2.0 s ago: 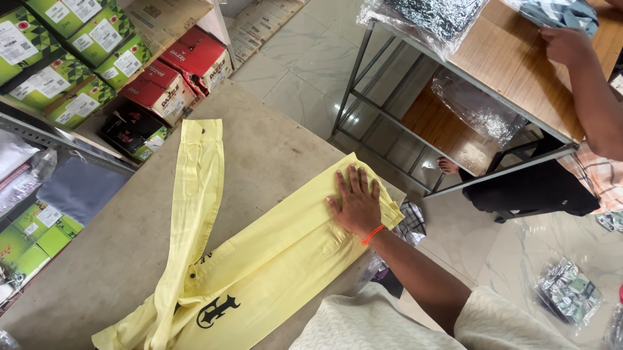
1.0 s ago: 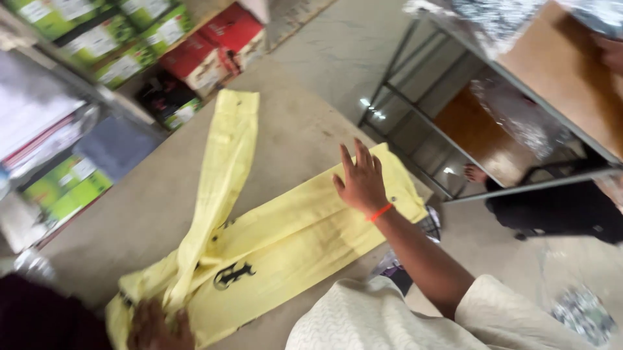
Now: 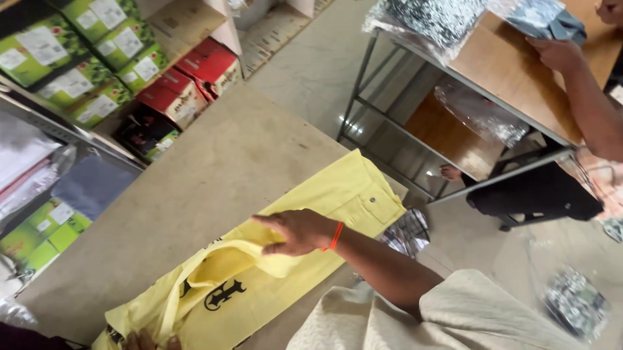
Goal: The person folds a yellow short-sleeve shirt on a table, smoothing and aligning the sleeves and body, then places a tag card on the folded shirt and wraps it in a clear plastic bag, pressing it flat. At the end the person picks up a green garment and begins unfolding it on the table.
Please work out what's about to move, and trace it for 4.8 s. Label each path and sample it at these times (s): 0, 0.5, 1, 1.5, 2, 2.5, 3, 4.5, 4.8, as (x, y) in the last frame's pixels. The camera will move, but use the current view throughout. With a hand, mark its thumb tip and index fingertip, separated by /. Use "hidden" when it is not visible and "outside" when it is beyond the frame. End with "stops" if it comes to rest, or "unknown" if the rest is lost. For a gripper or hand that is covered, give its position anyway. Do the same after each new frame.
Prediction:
yellow button-up shirt: (265, 261) (261, 273) (264, 281) (264, 277) (267, 273) (262, 277) (255, 278) (264, 270) (266, 261)
right hand: (267, 261)/(253, 224) (276, 258)/(268, 252) (322, 297)/(306, 288) (314, 275)/(301, 262) (304, 285)/(295, 272) (304, 274)/(297, 259) (315, 246)/(305, 231) (382, 180)/(377, 177) (379, 163)/(376, 165)

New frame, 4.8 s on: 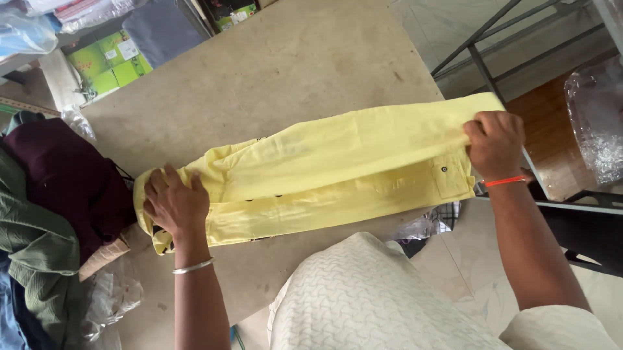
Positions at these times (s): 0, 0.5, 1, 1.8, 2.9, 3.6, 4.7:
yellow button-up shirt: (311, 175) (312, 179) (306, 180) (304, 170) (270, 143) (276, 138) (267, 142)
left hand: (195, 174)/(170, 166) (187, 186)/(165, 172) (188, 185)/(167, 171) (188, 160)/(168, 148) (163, 102)/(150, 80) (231, 173)/(223, 159) (367, 227)/(378, 207)
right hand: (474, 131)/(470, 131) (484, 140)/(475, 126) (458, 167)/(447, 150) (442, 161)/(452, 139) (365, 143)/(367, 114) (369, 146)/(377, 114) (405, 155)/(404, 136)

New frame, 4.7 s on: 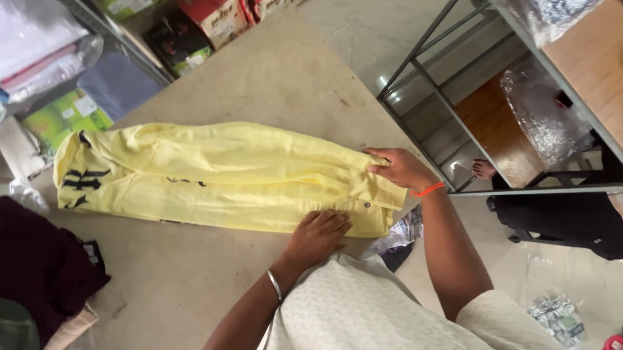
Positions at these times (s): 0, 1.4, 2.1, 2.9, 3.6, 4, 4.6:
yellow button-up shirt: (232, 177) (251, 237) (207, 211) (203, 207) (216, 202) (225, 205) (262, 200)
left hand: (342, 246)/(349, 225) (260, 319)/(262, 316) (193, 267)/(207, 262) (194, 266)/(180, 265) (180, 260)/(172, 259) (199, 251)/(189, 247) (221, 224)/(215, 223)
right hand: (368, 170)/(366, 151) (412, 304)/(366, 276) (236, 192)/(234, 184) (222, 179)/(227, 170) (231, 174)/(229, 166) (239, 170)/(238, 162) (300, 186)/(304, 179)

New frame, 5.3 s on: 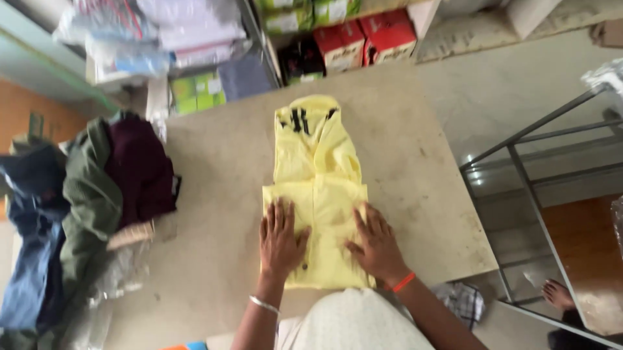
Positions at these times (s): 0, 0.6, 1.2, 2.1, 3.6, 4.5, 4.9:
left hand: (308, 229)/(289, 201) (312, 230)/(291, 201) (312, 227)/(290, 201) (308, 228)/(288, 203) (272, 197)/(273, 195) (277, 197)/(279, 194) (281, 191)/(278, 183)
right hand: (345, 247)/(356, 212) (425, 310)/(414, 297) (395, 319)/(384, 312) (335, 334)/(327, 328) (360, 185)/(367, 183) (362, 187)/(367, 181) (364, 174)/(370, 168)

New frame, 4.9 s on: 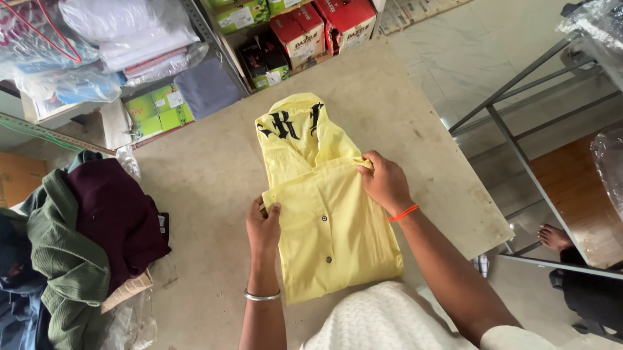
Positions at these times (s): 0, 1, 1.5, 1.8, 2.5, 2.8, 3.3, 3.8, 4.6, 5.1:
yellow button-up shirt: (326, 199) (317, 183) (315, 187) (318, 190) (316, 188) (316, 192) (318, 190) (320, 194) (319, 193) (324, 196)
left hand: (277, 203)/(271, 195) (323, 200)/(307, 175) (321, 202)/(307, 177) (322, 202)/(308, 175) (334, 248)/(308, 220) (323, 297)/(311, 258) (311, 291)/(311, 279) (307, 297)/(310, 282) (299, 292)/(303, 283) (303, 294)/(307, 286)
right hand: (360, 165)/(364, 157) (329, 210)/(328, 179) (331, 209)/(330, 179) (333, 262)/(325, 221) (350, 255)/(348, 212) (381, 283)/(367, 244) (393, 269)/(381, 255) (395, 280)/(379, 257) (401, 279)/(384, 260) (404, 274)/(391, 263)

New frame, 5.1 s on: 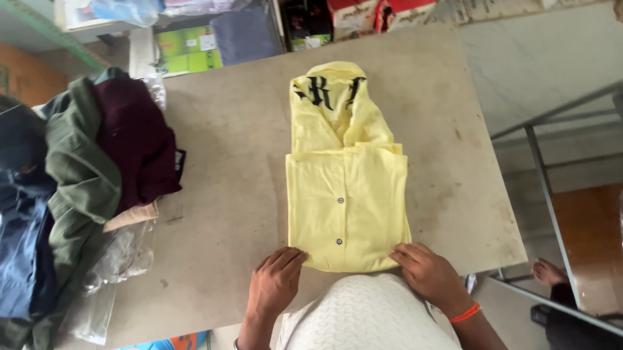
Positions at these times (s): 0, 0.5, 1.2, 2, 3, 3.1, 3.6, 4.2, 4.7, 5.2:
yellow button-up shirt: (344, 173) (342, 190) (339, 189) (329, 167) (329, 175) (331, 176) (327, 166) (330, 172) stops
left hand: (298, 263)/(304, 256) (295, 283)/(302, 272) (281, 194)/(283, 183) (285, 150)/(279, 135) (325, 179)/(299, 157) (327, 178)/(296, 157) (333, 191)/(308, 161) (332, 200)/(306, 174) (329, 234)/(299, 194) (313, 236)/(296, 206)
right hand: (402, 269)/(392, 256) (427, 279)/(415, 269) (407, 172)/(389, 151) (349, 159)/(357, 123) (325, 199)/(327, 161) (326, 198)/(327, 160) (344, 199)/(339, 163) (346, 214)/(346, 177) (357, 237)/(351, 197) (370, 227)/(362, 194)

